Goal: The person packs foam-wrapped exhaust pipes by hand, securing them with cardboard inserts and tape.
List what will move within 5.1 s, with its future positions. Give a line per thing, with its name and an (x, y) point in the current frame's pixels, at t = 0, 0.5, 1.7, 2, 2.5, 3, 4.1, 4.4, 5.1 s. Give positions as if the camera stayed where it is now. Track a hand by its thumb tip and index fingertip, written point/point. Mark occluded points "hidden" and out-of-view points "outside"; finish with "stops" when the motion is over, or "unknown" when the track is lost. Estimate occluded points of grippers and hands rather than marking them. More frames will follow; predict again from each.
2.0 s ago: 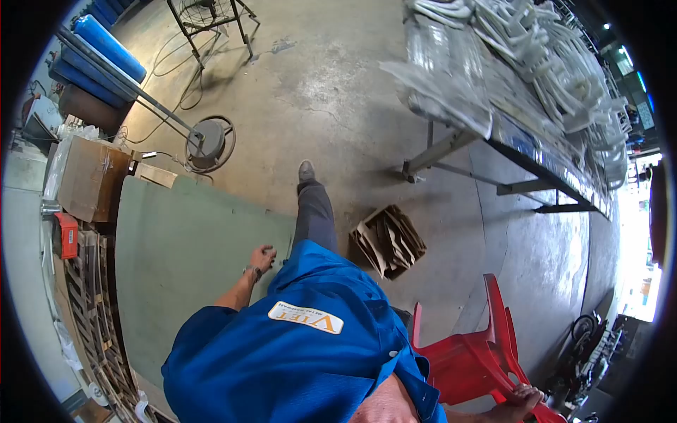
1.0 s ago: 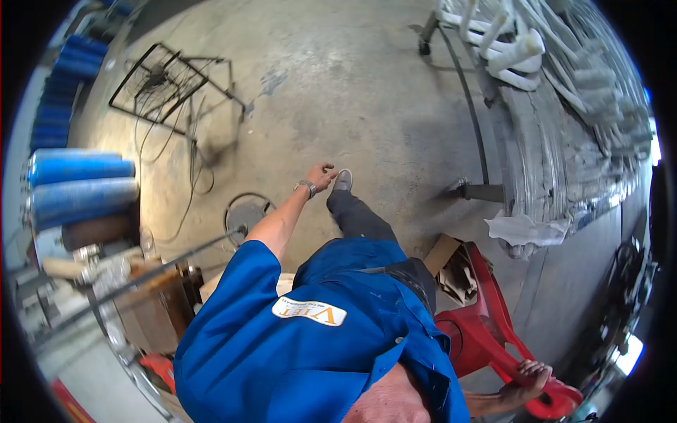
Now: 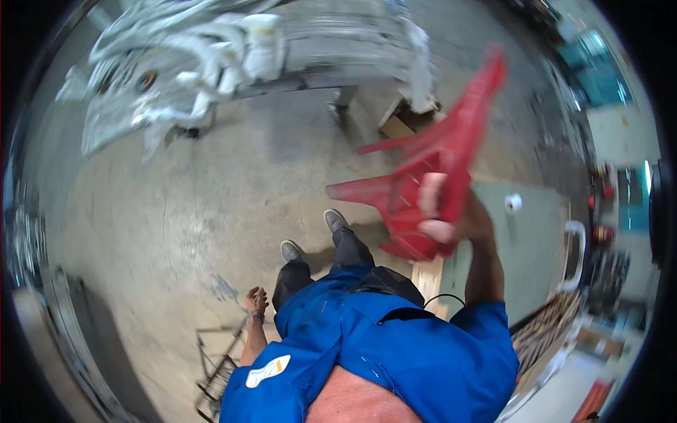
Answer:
red plastic chair: (425, 190) (371, 212) (392, 257) stops
grey pedestal fan stand with round base: (363, 319) (363, 319) (400, 367) (394, 409) outside outside outside outside (389, 412)
left hand: (262, 287)/(259, 287) (268, 227)/(263, 222) (470, 412)/(502, 384) outside outside outside outside outside outside
right hand: (421, 231)/(436, 210) (342, 276)/(341, 269) (432, 395)/(430, 395) (429, 394)/(428, 390) (432, 410)/(431, 409) (434, 412)/(432, 411) outside outside outside

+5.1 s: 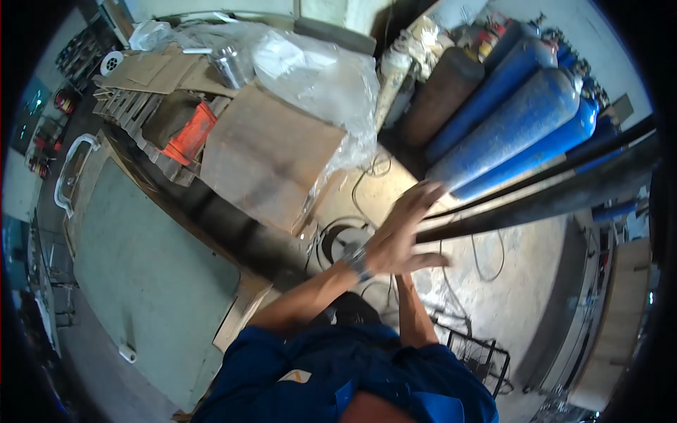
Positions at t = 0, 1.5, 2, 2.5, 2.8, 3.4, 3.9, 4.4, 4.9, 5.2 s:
grey pedestal fan stand with round base: (347, 243) (396, 203) (396, 203) (396, 203) hidden hidden hidden hidden hidden hidden
left hand: (450, 257)/(445, 189) (286, 318)/(286, 320) unknown
right hand: (378, 254)/(385, 250) (424, 110)/(428, 110) unknown

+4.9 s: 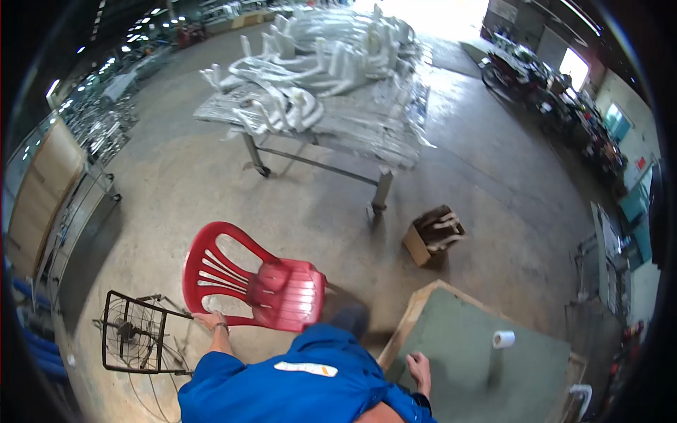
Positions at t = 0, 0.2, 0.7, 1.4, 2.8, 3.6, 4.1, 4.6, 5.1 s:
bundle of white foam-wrapped exhaust pipes: hidden hidden (323, 77) (323, 77) (285, 90) (294, 80) (295, 84) (295, 85) (287, 82)
left hand: (214, 313)/(192, 314) (259, 308)/(246, 299) (312, 247)/(312, 248) (285, 227)/(284, 230) (249, 66)/(249, 70) (261, 53)/(262, 58) (256, 52)/(260, 63) (260, 51)/(262, 63) (254, 53)/(262, 62)
right hand: (409, 358)/(412, 356) (413, 350)/(416, 349) (425, 307)/(428, 309) (410, 127)/(411, 123) (304, 41)/(311, 45) (320, 34)/(324, 38) (325, 43)/(337, 46) (330, 49)/(343, 42) (319, 35)/(328, 34)

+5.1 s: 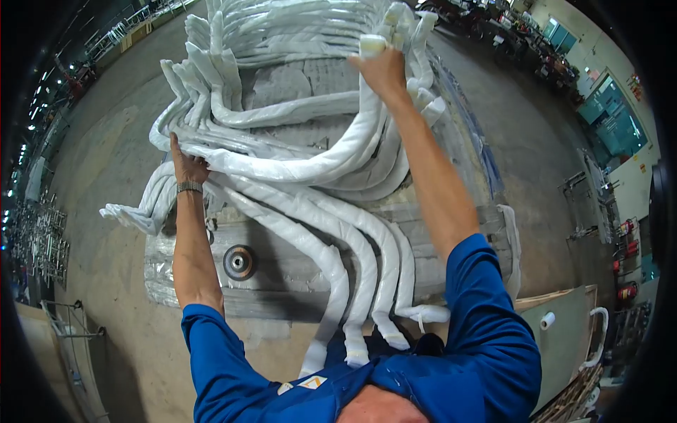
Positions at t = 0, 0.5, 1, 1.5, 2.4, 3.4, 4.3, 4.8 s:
bundle of white foam-wrapped exhaust pipes: (277, 169) (276, 158) (283, 168) (280, 169) (275, 175) (283, 167) (306, 170) (515, 293)
left hand: (175, 134)/(197, 137) (180, 124)/(196, 131) (187, 115)/(206, 123) (189, 131)/(196, 127) (196, 141)/(202, 140) (180, 153)/(202, 147) (149, 152)/(163, 142) unknown
right hand: (352, 61)/(369, 56) (364, 51)/(375, 51) (364, 81)/(393, 68) (364, 93)/(398, 81) (355, 106)/(391, 97) (356, 64)/(374, 56) (542, 12)/(572, 15) unknown

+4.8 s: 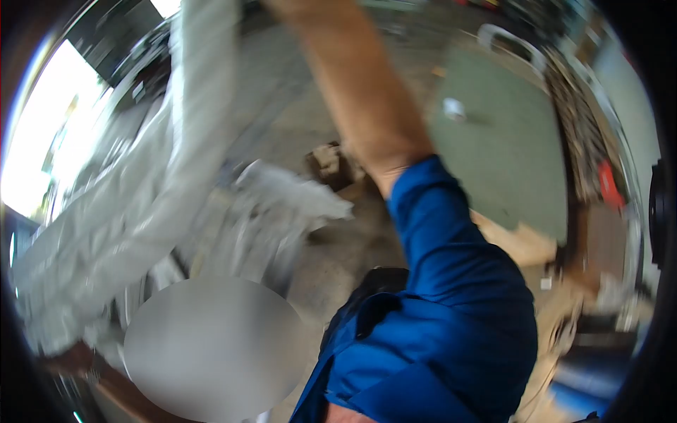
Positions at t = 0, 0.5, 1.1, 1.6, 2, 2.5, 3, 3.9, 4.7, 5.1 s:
bundle of white foam-wrapped exhaust pipes: (229, 267) (398, 139) (434, 226) (463, 215) (473, 213) (466, 218) (459, 210) (454, 217) stops

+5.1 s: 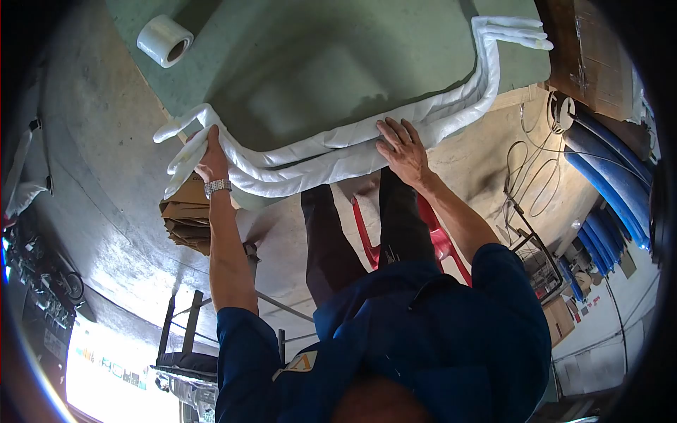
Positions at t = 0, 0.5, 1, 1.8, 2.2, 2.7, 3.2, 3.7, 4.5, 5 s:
red plastic chair: (439, 241) (439, 241) (439, 241) (439, 241) (439, 241) (439, 241) (439, 241) (437, 248) (388, 224) (354, 199)
bundle of white foam-wrapped exhaust pipes: (349, 151) (355, 148) (354, 146) (357, 143) (362, 142) (372, 140) (389, 130) stops
left hand: (216, 126)/(206, 130) (212, 117)/(200, 121) (213, 109)/(198, 110) (217, 126)/(205, 131) (223, 135)/(210, 129) (221, 120)/(210, 126) (222, 172)/(204, 172) (366, 247)/(363, 223) (387, 226)/(380, 207) (376, 219)/(382, 206)
right hand: (383, 148)/(384, 144) (385, 142)/(381, 134) (384, 139)/(377, 127) (452, 122)/(456, 121) (445, 113)/(447, 115) (446, 109)/(444, 112) (460, 144)/(449, 150) (426, 241)/(437, 215) (426, 218)/(422, 211) (414, 210)/(414, 206)

